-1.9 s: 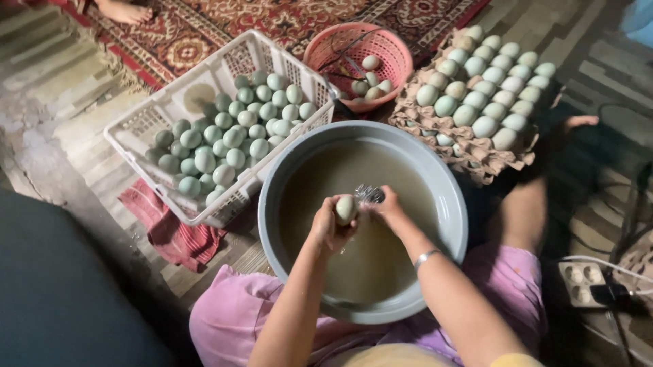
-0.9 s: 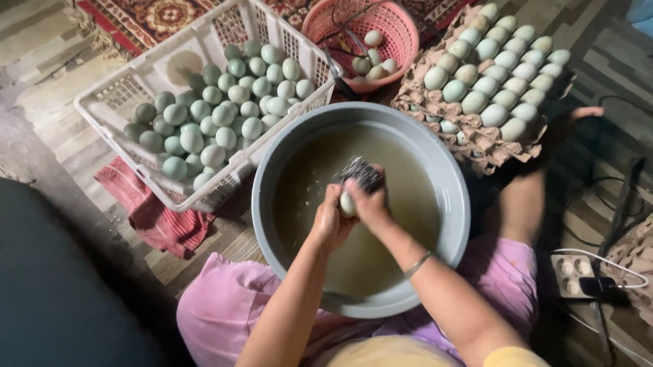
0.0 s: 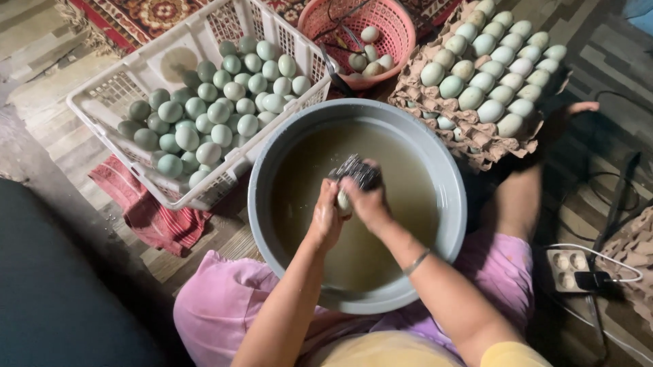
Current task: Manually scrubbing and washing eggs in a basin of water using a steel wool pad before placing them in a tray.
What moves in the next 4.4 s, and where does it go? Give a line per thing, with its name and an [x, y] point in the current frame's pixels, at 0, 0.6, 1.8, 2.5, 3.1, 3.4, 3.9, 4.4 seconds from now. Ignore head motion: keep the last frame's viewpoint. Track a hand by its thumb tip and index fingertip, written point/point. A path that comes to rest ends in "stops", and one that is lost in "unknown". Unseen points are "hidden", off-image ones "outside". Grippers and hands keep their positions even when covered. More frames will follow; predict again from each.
right hand: [349, 178]/[364, 163] [349, 201]/[366, 166] [355, 182]/[372, 165] [364, 172]/[376, 166] [353, 173]/[369, 162] [359, 174]/[368, 165] [349, 182]/[372, 156] [348, 187]/[367, 167]

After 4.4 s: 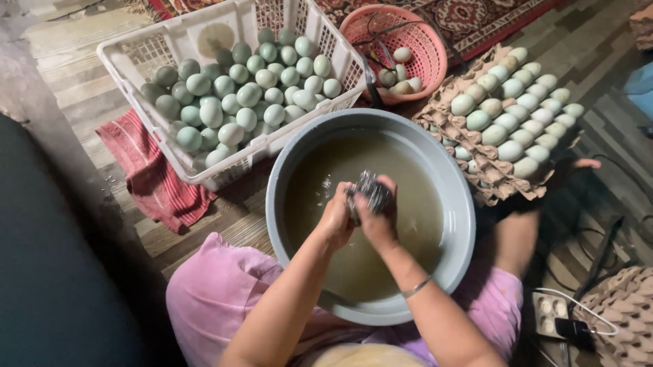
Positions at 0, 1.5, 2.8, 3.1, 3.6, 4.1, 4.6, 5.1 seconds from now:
steel wool pad: [370, 194] [381, 178] [381, 191] [388, 185] [381, 192] [389, 186] [379, 188] [378, 188]
left hand: [351, 181]/[359, 193] [355, 184]/[362, 195] [353, 195]/[363, 195] [358, 191]/[363, 194] [354, 190]/[355, 197] [350, 188]/[351, 195] [345, 187]/[346, 193] [344, 187]/[346, 193]
right hand: [360, 195]/[381, 179] [367, 180]/[371, 178] [366, 189]/[376, 180] [373, 189]/[379, 186] [371, 195]/[376, 185] [376, 187]/[394, 177] [366, 192]/[384, 179] [365, 194]/[382, 181]

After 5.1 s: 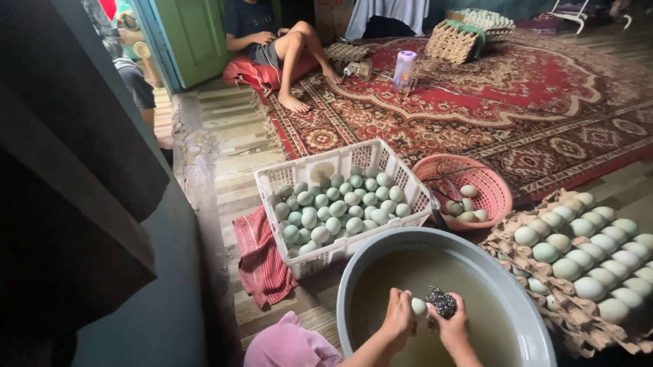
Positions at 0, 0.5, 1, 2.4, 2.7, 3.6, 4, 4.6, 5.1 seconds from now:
left hand: [405, 291]/[407, 299] [405, 290]/[406, 300] [405, 290]/[406, 300] [404, 289]/[406, 301] [405, 291]/[412, 302] [414, 298]/[417, 308] [417, 295]/[420, 306] [414, 292]/[425, 305] [419, 300]/[430, 307]
right hand: [427, 306]/[446, 297] [426, 309]/[441, 299] [425, 309]/[442, 298] [424, 320]/[438, 297] [429, 311]/[446, 300] [424, 297]/[446, 291] [427, 315]/[447, 297] [419, 303]/[441, 291] [440, 291]/[456, 289]

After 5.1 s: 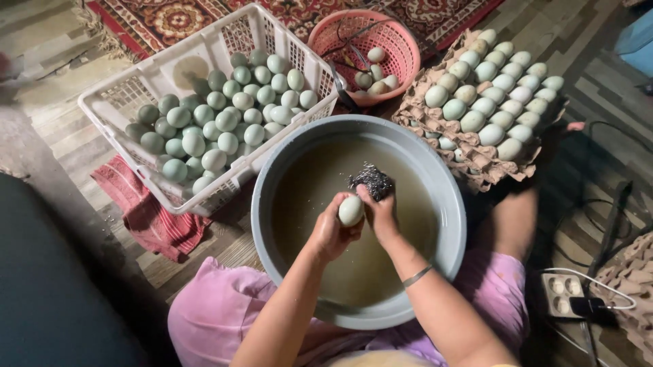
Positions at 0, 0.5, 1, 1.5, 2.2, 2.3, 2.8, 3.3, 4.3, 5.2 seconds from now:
steel wool pad: [372, 182] [359, 202] [364, 187] [365, 189] [360, 192] [366, 187] [364, 191] [361, 197] [396, 205] [395, 233]
pale green egg: [351, 210] [339, 202] [345, 208] [347, 205] [345, 211] [351, 214] [345, 207] hidden hidden [246, 42]
left hand: [342, 197]/[354, 200] [329, 185]/[338, 192] [334, 192]/[346, 203] [340, 193]/[342, 194] [341, 199]/[351, 205] [343, 200]/[353, 205] [339, 193]/[355, 203] [341, 197]/[353, 206] [359, 235]/[364, 227] [260, 44]/[227, 25]
right hand: [362, 182]/[376, 173] [347, 210]/[364, 186] [353, 194]/[356, 181] [355, 201]/[371, 175] [349, 195]/[366, 183] [355, 188]/[364, 182] [354, 200]/[371, 181] [350, 197]/[365, 184] [392, 215]/[395, 191] [391, 245]/[392, 217]

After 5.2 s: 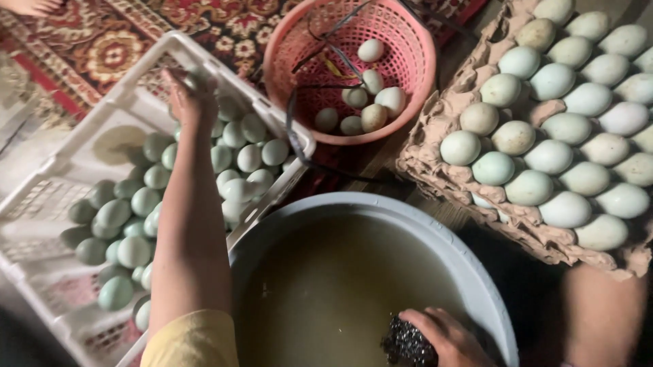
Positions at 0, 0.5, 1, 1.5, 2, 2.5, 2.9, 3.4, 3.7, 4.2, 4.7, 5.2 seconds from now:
steel wool pad: [409, 342] [412, 333] [414, 334] [416, 332] [412, 309] [410, 304] [409, 313] [403, 310] [404, 291] [367, 309] [378, 286] [361, 321]
pale green egg: [193, 83] [197, 77] [199, 78] [210, 85] stops
left hand: [213, 79]/[162, 69] [207, 79]/[190, 72] [212, 96]/[189, 69] [198, 92]/[189, 84] [230, 185]/[227, 161] [362, 352]/[356, 323] [353, 351]/[350, 334] outside/[350, 363] [342, 295]/[363, 314] [344, 303]/[366, 303] [346, 308]/[362, 315] [336, 306]/[351, 306]
right hand: [404, 364]/[404, 314] [417, 346]/[408, 314] [420, 346]/[411, 312] [420, 345]/[410, 310] [406, 324]/[414, 291] [418, 326]/[412, 287] [414, 338]/[407, 283] [408, 337]/[398, 290] [391, 304]/[400, 272] [351, 320]/[377, 289] [362, 294]/[382, 272] [343, 331]/[370, 295]

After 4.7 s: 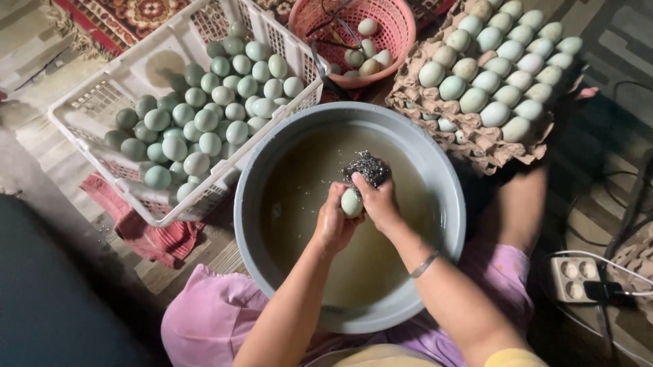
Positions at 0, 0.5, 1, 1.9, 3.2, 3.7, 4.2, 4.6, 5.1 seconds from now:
steel wool pad: [365, 169] [352, 190] [360, 179] [369, 168] [364, 171] [350, 189] [351, 193] [367, 174] [363, 172]
pale green egg: [351, 202] [347, 202] [344, 202] [350, 203] [347, 201] [338, 207] [341, 201] [343, 196] [349, 199]
left hand: [341, 186]/[352, 192] [332, 187]/[343, 190] [336, 186]/[342, 193] [341, 186]/[350, 194] [344, 184]/[355, 196] [336, 187]/[344, 192] [336, 185]/[343, 190] [333, 175]/[352, 186] [335, 182]/[347, 190]
right hand: [353, 172]/[368, 162] [338, 197]/[360, 171] [352, 182]/[369, 166] [356, 174]/[379, 152] [357, 174]/[373, 159] [339, 198]/[360, 171] [336, 207]/[360, 173] [352, 185]/[376, 157] [352, 174]/[367, 161]

